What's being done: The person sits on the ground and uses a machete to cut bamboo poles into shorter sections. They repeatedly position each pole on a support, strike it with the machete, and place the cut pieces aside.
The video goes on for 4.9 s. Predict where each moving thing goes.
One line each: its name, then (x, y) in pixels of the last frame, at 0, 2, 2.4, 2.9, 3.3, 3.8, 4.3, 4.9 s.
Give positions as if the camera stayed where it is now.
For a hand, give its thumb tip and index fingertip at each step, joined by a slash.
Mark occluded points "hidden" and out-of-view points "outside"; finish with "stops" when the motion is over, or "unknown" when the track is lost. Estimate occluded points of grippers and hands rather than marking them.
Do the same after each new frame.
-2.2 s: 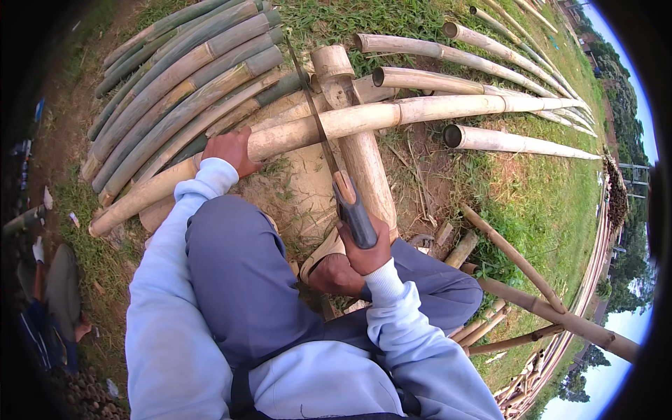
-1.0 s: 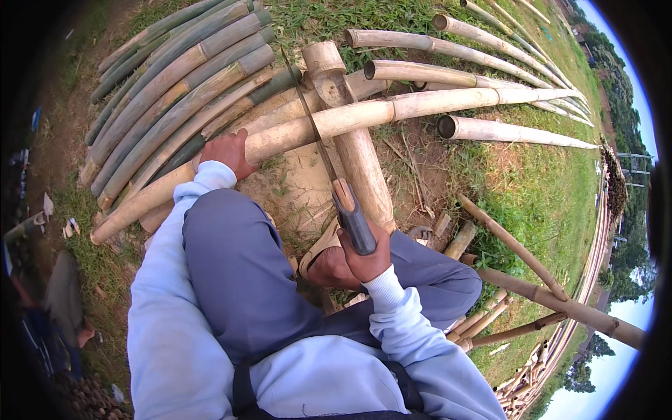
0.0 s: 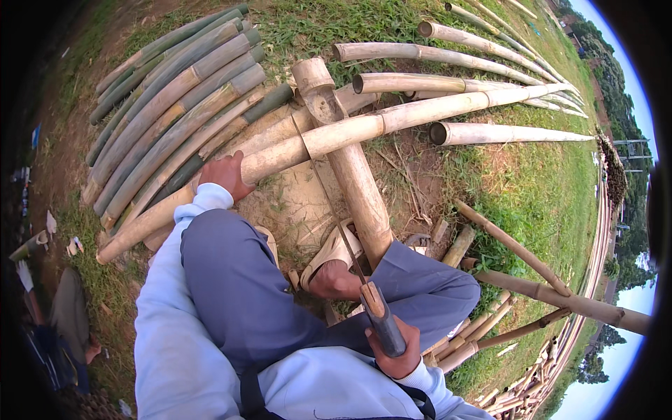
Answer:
hand saw with dark handle: (355, 257) (318, 170) (326, 176) (336, 210) (351, 251) (346, 238) (333, 209) (334, 207)
right hand: (370, 330)/(371, 308) (326, 228)/(332, 214) (337, 235)/(342, 223) (349, 271)/(350, 258) (366, 319)/(366, 300) (360, 305)/(360, 288) (345, 279)/(348, 265) (345, 268)/(349, 262)

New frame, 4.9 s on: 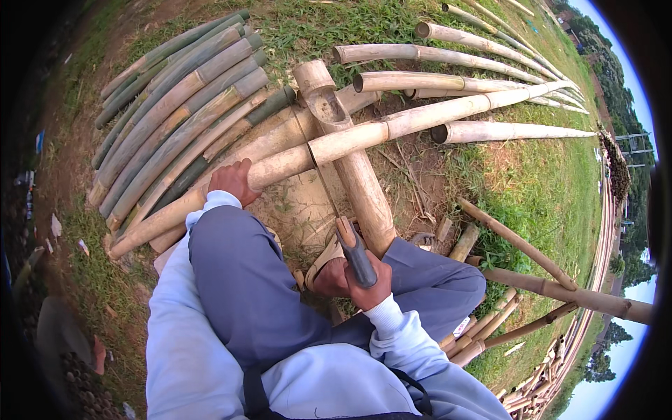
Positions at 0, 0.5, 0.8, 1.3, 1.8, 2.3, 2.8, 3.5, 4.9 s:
hand saw with dark handle: (334, 206) (374, 209) (381, 195) (404, 174) (496, 190) (479, 288) (451, 224) (453, 205) (453, 205)
long pale bamboo pole: (422, 118) (423, 122) (423, 122) (423, 122) (423, 122) (450, 117) (455, 114) (421, 95) (363, 163)
short tan bamboo section: (204, 194) (199, 187) (181, 171) (160, 128) (170, 122) (168, 129) stops
left hand: (256, 191)/(246, 166) (232, 184)/(220, 162) (221, 162)/(209, 136) (210, 97)/(200, 72) (249, 98)/(243, 72) (360, 160)/(344, 121) (349, 158)/(344, 131) (240, 165)/(238, 134) (220, 239)/(217, 222)
right hand: (347, 266)/(351, 260) (391, 307)/(397, 296) (400, 292)/(407, 283) (414, 284)/(422, 274) (481, 279)/(493, 262) (454, 302)/(463, 298) (392, 282)/(401, 278) (415, 300)/(426, 295) (443, 288)/(454, 278)

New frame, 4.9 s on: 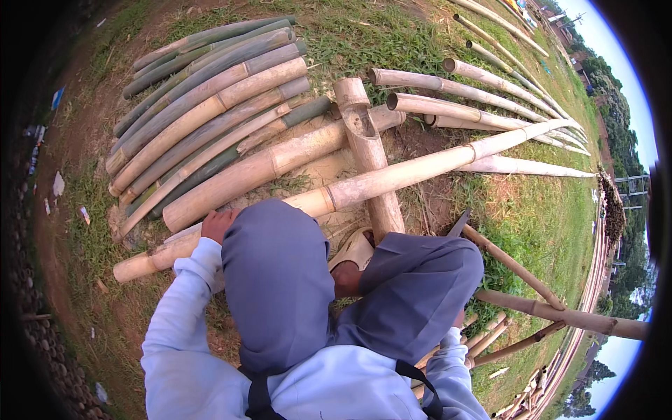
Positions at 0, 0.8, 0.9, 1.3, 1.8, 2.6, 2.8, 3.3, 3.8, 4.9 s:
hand saw with dark handle: (459, 227) (459, 227) (459, 227) (459, 227) (459, 227) (459, 227) (459, 227) (459, 227) (460, 235) (372, 203)
long pale bamboo pole: (388, 178) (351, 159) (351, 159) (351, 159) (351, 159) (351, 159) (351, 159) (381, 151) (405, 142) (388, 149)
thin bamboo measuring strip: (197, 160) (197, 160) (216, 150) (206, 161) (193, 163) (195, 189) (205, 190) (210, 189) (224, 178) (218, 184)
left hand: (236, 229)/(237, 212) (230, 161)/(218, 146) (225, 159)/(216, 146) (224, 151)/(233, 136) (255, 152)/(237, 133) (258, 175)/(239, 160) (259, 183)/(238, 173) (253, 188)/(233, 170) (252, 200)/(245, 162) (256, 199)/(251, 164)
right hand: (440, 306)/(450, 298) (460, 283)/(475, 271) (473, 276)/(488, 263) (494, 246)/(509, 230) (498, 224)/(511, 205) (486, 245)/(499, 230) (480, 251)/(492, 237) (426, 283)/(438, 275) (413, 280)/(425, 275) (376, 266)/(384, 261)

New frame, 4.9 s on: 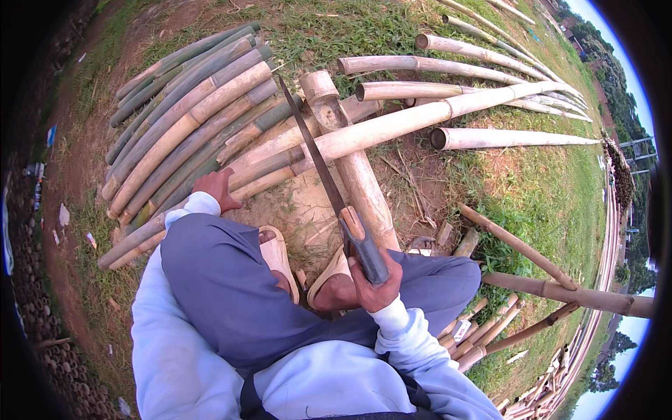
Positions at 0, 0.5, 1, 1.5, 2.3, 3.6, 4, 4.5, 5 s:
hand saw with dark handle: (334, 194) (327, 193) (322, 181) (322, 181) (326, 185) (332, 219) (316, 159) stops
long pale bamboo pole: (362, 135) (363, 135) (367, 133) (367, 134) (367, 133) (357, 134) (349, 139) stops
thin bamboo measuring strip: (200, 196) (204, 196) (205, 193) (206, 193) (208, 192) (206, 196) (194, 201) (183, 211) (189, 261)
left hand: (238, 205)/(230, 172) (239, 208)/(231, 177) (238, 206)/(231, 175) (238, 207)/(231, 176) (238, 205)/(232, 173) (236, 212)/(229, 177) (249, 199)/(237, 171) (231, 194)/(223, 181) (235, 222)/(231, 205)
right hand: (351, 259)/(359, 252) (345, 267)/(350, 259) (340, 249)/(342, 240) (340, 244)/(341, 238) (340, 249)/(342, 242) (359, 293)/(353, 279) (333, 222)/(338, 222) (336, 219)/(341, 219) (332, 223)/(335, 216)

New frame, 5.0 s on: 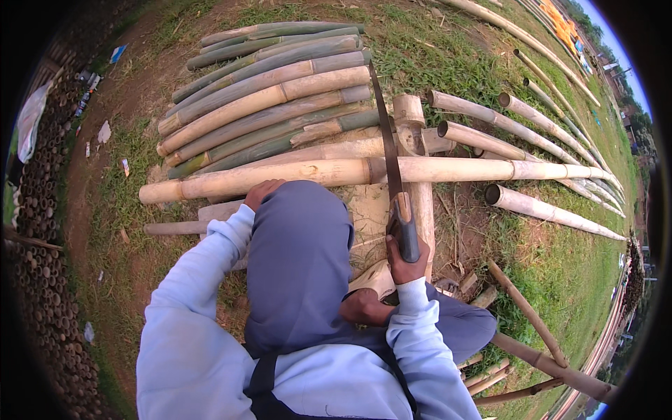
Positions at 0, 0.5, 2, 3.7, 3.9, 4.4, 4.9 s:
hand saw with dark handle: (395, 178) (396, 178) (394, 197) (391, 193) (387, 233) (391, 234) (395, 243)
long pale bamboo pole: (425, 169) (425, 169) (442, 169) (467, 169) (448, 167) (431, 164) (429, 161)
thin bamboo measuring strip: (233, 226) (321, 212) stops
left hand: (290, 205)/(292, 188) (287, 135)/(273, 117) (294, 191)/(291, 163) (279, 188)/(280, 160) (275, 192)/(275, 164) (281, 191)/(281, 159) (281, 192)/(280, 160)
right hand: (387, 240)/(392, 234) (390, 242)/(399, 233) (384, 254)/(389, 246) (379, 257)/(384, 248) (377, 307)/(382, 293) (387, 310)/(390, 294) (395, 316)/(396, 301)

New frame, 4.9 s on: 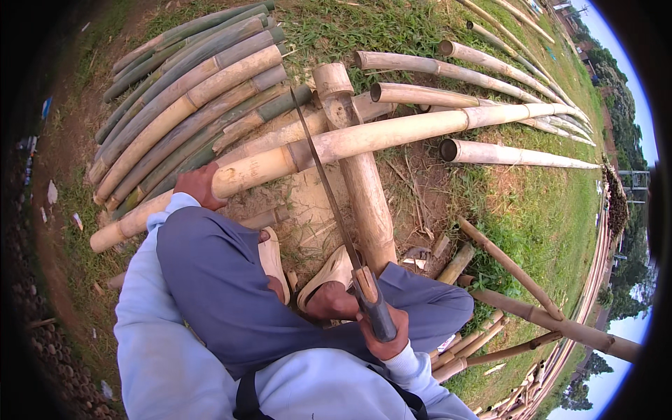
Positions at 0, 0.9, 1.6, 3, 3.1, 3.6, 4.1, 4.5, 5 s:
hand saw with dark handle: (345, 239) (336, 209) (347, 223) (347, 229) (337, 182) (334, 177) (339, 188) (341, 205) (338, 194)
left hand: (222, 204)/(214, 171) (223, 203)/(214, 172) (229, 192)/(220, 160) (229, 196)/(221, 165) (233, 194)/(226, 164) (234, 194)/(226, 165) (231, 190)/(225, 161) (231, 192)/(223, 164) (233, 188)/(226, 159)
right hand: (361, 317)/(358, 302) (344, 286)/(348, 274) (356, 301)/(358, 287) (357, 311)/(359, 295) (340, 250)/(346, 243) (340, 246)/(344, 238) (345, 259)/(348, 250) (352, 280)/(356, 269) (344, 261)/(351, 258)

